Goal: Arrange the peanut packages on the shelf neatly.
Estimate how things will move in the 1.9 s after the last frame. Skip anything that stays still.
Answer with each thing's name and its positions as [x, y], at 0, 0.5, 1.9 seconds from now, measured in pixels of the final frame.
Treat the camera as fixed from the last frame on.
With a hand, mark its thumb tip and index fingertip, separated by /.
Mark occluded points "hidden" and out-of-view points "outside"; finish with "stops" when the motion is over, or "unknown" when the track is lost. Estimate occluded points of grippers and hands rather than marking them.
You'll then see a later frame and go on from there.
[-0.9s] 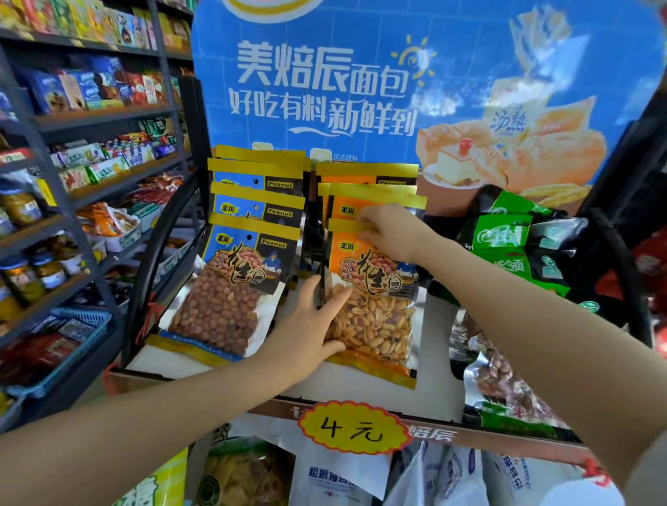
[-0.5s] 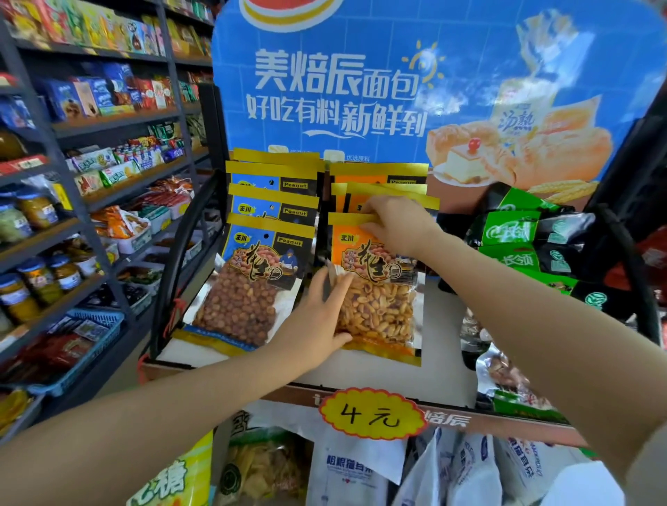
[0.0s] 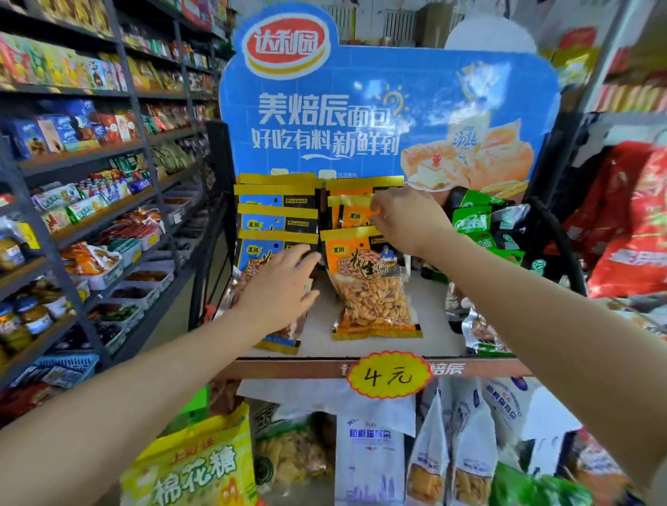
orange peanut package: [369, 282] [369, 282] [393, 283]
left hand: [321, 285]/[320, 246] [309, 294]/[300, 239] [360, 310]/[349, 302]
right hand: [372, 212]/[375, 206] [375, 258]/[388, 204] [386, 229]/[384, 225]

